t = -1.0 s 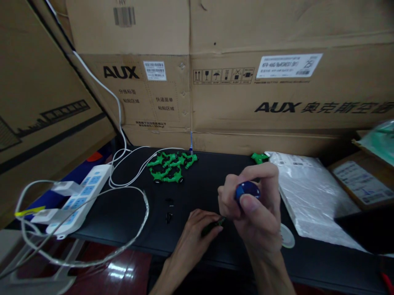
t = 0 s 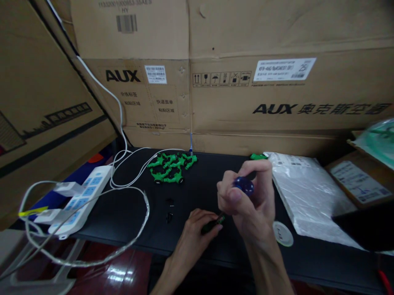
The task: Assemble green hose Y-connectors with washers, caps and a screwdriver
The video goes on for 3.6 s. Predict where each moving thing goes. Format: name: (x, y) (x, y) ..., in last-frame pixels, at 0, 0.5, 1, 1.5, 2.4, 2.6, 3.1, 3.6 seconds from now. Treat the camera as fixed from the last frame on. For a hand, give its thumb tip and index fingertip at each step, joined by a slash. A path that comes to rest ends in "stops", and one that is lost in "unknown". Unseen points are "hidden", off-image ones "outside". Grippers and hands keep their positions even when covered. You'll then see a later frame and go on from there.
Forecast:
blue-handled screwdriver: (241, 188) (248, 193) (250, 197) (244, 198) (235, 196) (240, 192) (230, 191) (230, 191)
right hand: (232, 189)/(242, 178) (241, 194)/(248, 183) (249, 195)/(246, 187) (238, 206)/(244, 192) (233, 191)/(243, 183) (253, 188)/(234, 188) (226, 179)/(216, 185) (238, 177)/(225, 184)

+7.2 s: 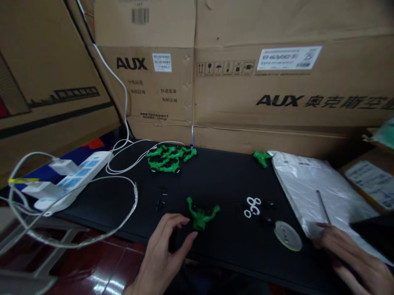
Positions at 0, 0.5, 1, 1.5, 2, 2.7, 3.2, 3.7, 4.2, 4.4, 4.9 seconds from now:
green hose Y-connector: (201, 216) (207, 217) (198, 213) (201, 216) (212, 190) (222, 184) (226, 185) (226, 183) (226, 183) (226, 183) (223, 174)
left hand: (191, 232)/(188, 224) (212, 224)/(212, 202) (241, 214)/(241, 209) (225, 182)/(224, 183) (217, 166)/(218, 166) (221, 170)/(219, 172) (225, 171)/(230, 174) (227, 172)/(234, 174) (225, 171)/(232, 175) (224, 170)/(232, 175) (222, 166)/(222, 166)
right hand: (332, 259)/(316, 245) (322, 244)/(313, 243) (334, 250)/(320, 251) (217, 219)/(209, 210) (210, 185)/(211, 184) (218, 174)/(210, 174) (222, 170)/(210, 168) (226, 170)/(213, 169) (225, 170)/(214, 176) (224, 170)/(218, 182) (231, 167)/(220, 166)

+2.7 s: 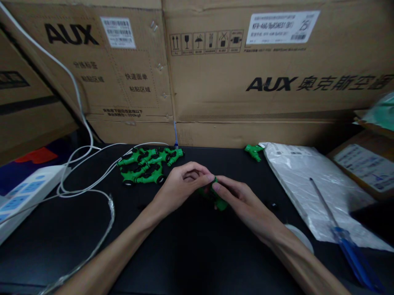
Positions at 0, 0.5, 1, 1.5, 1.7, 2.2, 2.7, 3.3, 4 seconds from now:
green hose Y-connector: (217, 193) (222, 196) (223, 194) (222, 193) (222, 194) (216, 181) (225, 168) (241, 174) (251, 169)
left hand: (214, 178)/(211, 179) (219, 179)/(225, 180) (222, 181)/(230, 180) (219, 179)/(229, 181) (218, 178)/(227, 182) (216, 173)/(215, 171) (212, 168)/(209, 162) (237, 173)/(233, 161) (249, 209)/(246, 204)
right hand: (210, 183)/(200, 183) (215, 178)/(199, 176) (220, 177)/(203, 177) (220, 178)/(206, 187) (219, 178)/(212, 196) (226, 173)/(212, 171) (247, 163)/(226, 160) (228, 180)/(228, 177) (252, 161)/(246, 162)

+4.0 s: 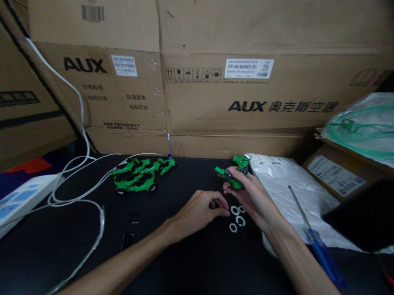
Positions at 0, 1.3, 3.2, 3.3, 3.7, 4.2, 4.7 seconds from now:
green hose Y-connector: (231, 176) (206, 187) (205, 193) (205, 193) (206, 187) stops
left hand: (231, 214)/(229, 210) (202, 176)/(207, 180) (205, 185)/(207, 184) (206, 187)/(207, 182) (208, 184)/(209, 182) stops
right hand: (230, 168)/(228, 170) (208, 179)/(206, 171) (204, 184)/(196, 181) (205, 184)/(197, 179) (206, 181)/(196, 182) (205, 183)/(202, 185) (207, 182)/(202, 184)

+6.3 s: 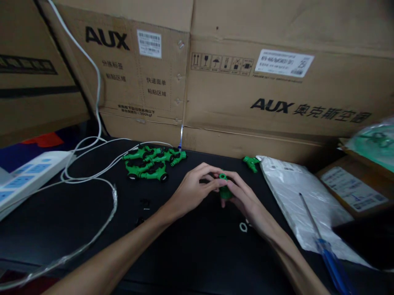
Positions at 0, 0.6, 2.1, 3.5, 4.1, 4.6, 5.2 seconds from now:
green hose Y-connector: (224, 187) (221, 188) (209, 180) stops
white ring washer: hidden hidden (217, 183) (216, 181) (216, 182) (212, 172) (212, 173)
left hand: (226, 179)/(224, 175) (226, 181)/(227, 173) (213, 167)/(213, 177) (215, 184)/(213, 174) (216, 181)/(211, 172) (213, 174)/(213, 166) (212, 175)/(213, 165)
right hand: (225, 183)/(217, 175) (224, 199)/(217, 177) (217, 182)/(223, 178) (216, 183)/(216, 183) (216, 182)/(217, 184) (252, 185)/(247, 183) (253, 207)/(249, 195)

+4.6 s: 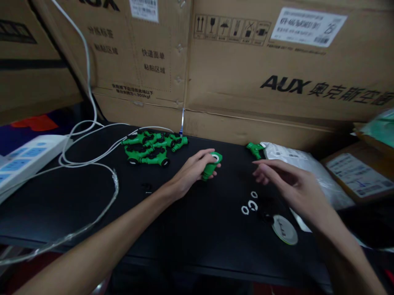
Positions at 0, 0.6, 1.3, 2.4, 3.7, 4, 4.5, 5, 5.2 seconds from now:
white ring washer: (245, 210) (245, 210) (245, 210) (245, 210) (245, 210) (245, 210) (245, 211) (242, 208) (233, 181)
black plastic cap: hidden (260, 188) (221, 162) (222, 164) (224, 166) (224, 170) (219, 158) stops
left hand: (217, 159)/(217, 152) (215, 160)/(217, 151) (218, 159)/(202, 147) (218, 160)/(205, 145) (220, 161)/(209, 146) (221, 162)/(211, 146) (219, 151)/(213, 150) (218, 151)/(217, 155) (217, 152)/(217, 153)
right hand: (258, 170)/(252, 169) (257, 192)/(253, 181) (222, 169)/(218, 157) (219, 170)/(221, 166) (220, 162)/(224, 176) (223, 159)/(223, 181) (243, 205)/(241, 202) (243, 208)/(240, 210) (235, 184)/(230, 182)

